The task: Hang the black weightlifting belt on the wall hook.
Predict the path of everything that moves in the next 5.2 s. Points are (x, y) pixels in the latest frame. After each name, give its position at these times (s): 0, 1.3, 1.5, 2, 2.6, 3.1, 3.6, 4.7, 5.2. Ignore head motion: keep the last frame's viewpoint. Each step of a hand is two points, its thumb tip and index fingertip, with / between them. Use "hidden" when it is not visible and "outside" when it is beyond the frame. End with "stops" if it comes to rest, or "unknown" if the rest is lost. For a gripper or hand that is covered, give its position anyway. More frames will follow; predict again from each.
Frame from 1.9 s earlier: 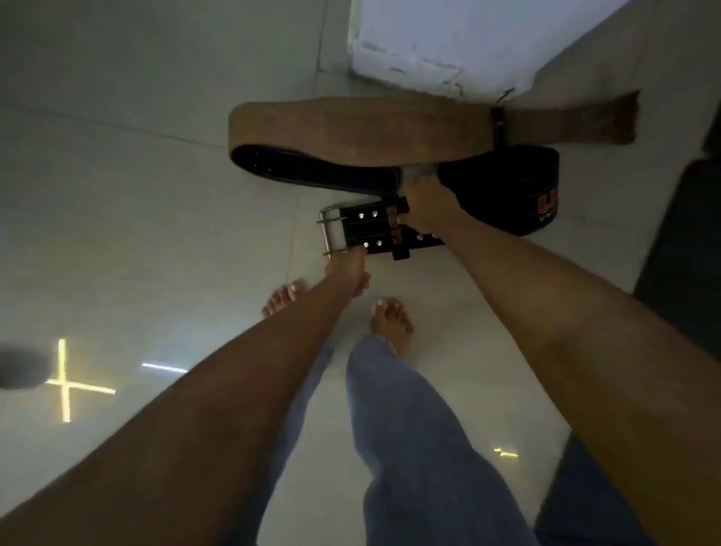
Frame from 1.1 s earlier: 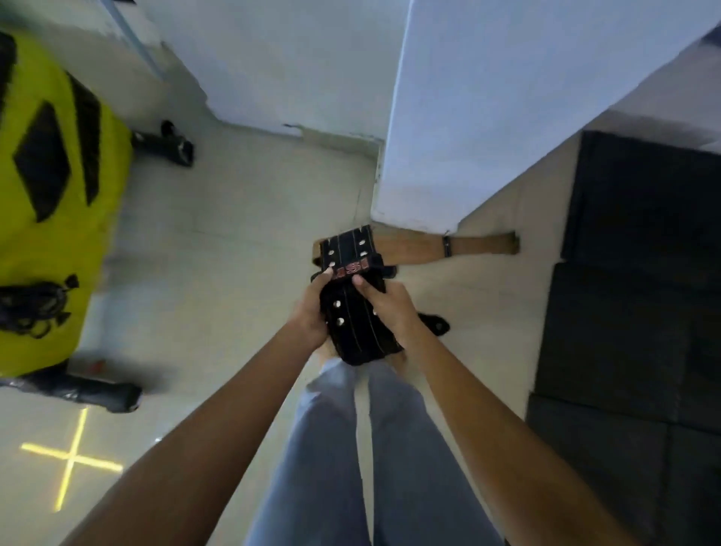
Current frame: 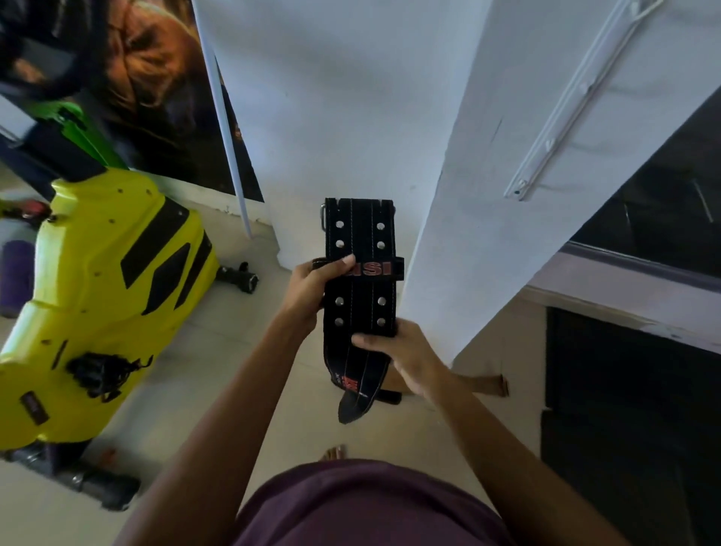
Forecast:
black USI weightlifting belt: (359, 326) (370, 335) (365, 328) (379, 322) (387, 329) (396, 323) (395, 344) outside outside
left hand: (353, 263)/(353, 269) (371, 277)/(374, 279) (360, 275)/(363, 279) (366, 269)/(368, 256) (379, 232)/(377, 231) (394, 341)/(392, 325) (402, 232)/(410, 242) unknown
right hand: (355, 342)/(355, 324) (394, 251)/(392, 248) (376, 287)/(377, 274) (391, 262)/(395, 248) (397, 293)/(403, 275) (413, 281)/(419, 267) (446, 231)/(432, 240) unknown

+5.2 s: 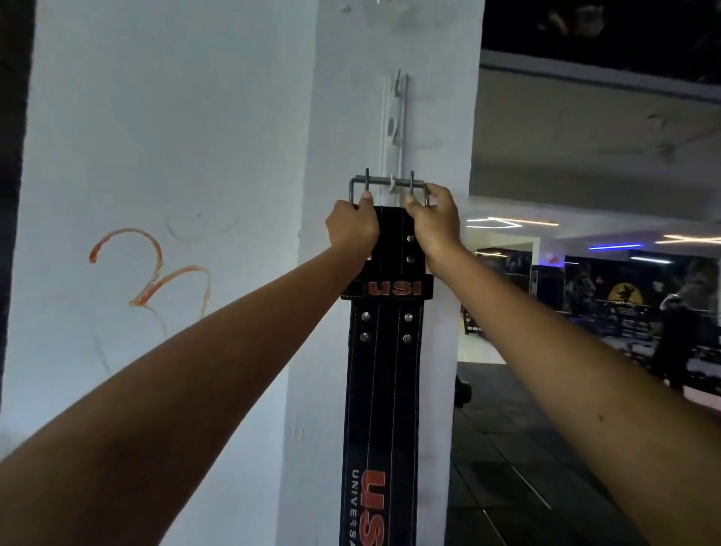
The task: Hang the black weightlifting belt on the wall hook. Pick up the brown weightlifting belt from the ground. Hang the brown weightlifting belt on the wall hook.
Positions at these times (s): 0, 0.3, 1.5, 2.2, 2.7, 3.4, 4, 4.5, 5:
black USI weightlifting belt: (383, 388) outside stops
left hand: (362, 190)/(360, 212) (345, 235)/(334, 236) outside outside unknown
right hand: (412, 195)/(424, 187) (410, 246)/(412, 241) outside outside unknown

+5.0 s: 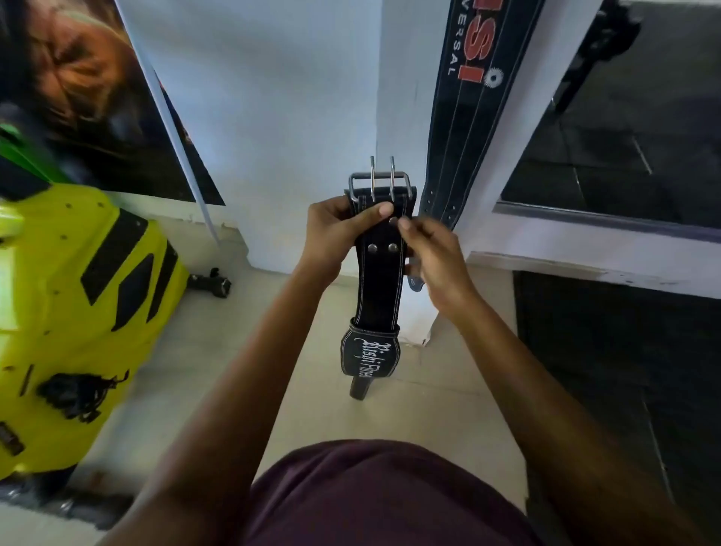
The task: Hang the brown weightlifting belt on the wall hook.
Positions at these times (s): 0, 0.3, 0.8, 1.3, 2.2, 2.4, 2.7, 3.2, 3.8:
brown and black Rishi Fitness weightlifting belt: (371, 343) (353, 331) (335, 333) (353, 358) (350, 341) (350, 340) (374, 293) outside outside
left hand: (387, 212)/(382, 208) (352, 212)/(346, 211) (321, 246)/(317, 240) (307, 215)/(302, 215) (334, 221)/(304, 175) (333, 209)/(313, 177) (379, 51)/outside unknown
right hand: (396, 227)/(391, 236) (346, 286)/(348, 272) (331, 207)/(334, 207) (333, 241)/(330, 238) (356, 218)/(371, 166) (356, 203)/(374, 170) (411, 41)/outside unknown

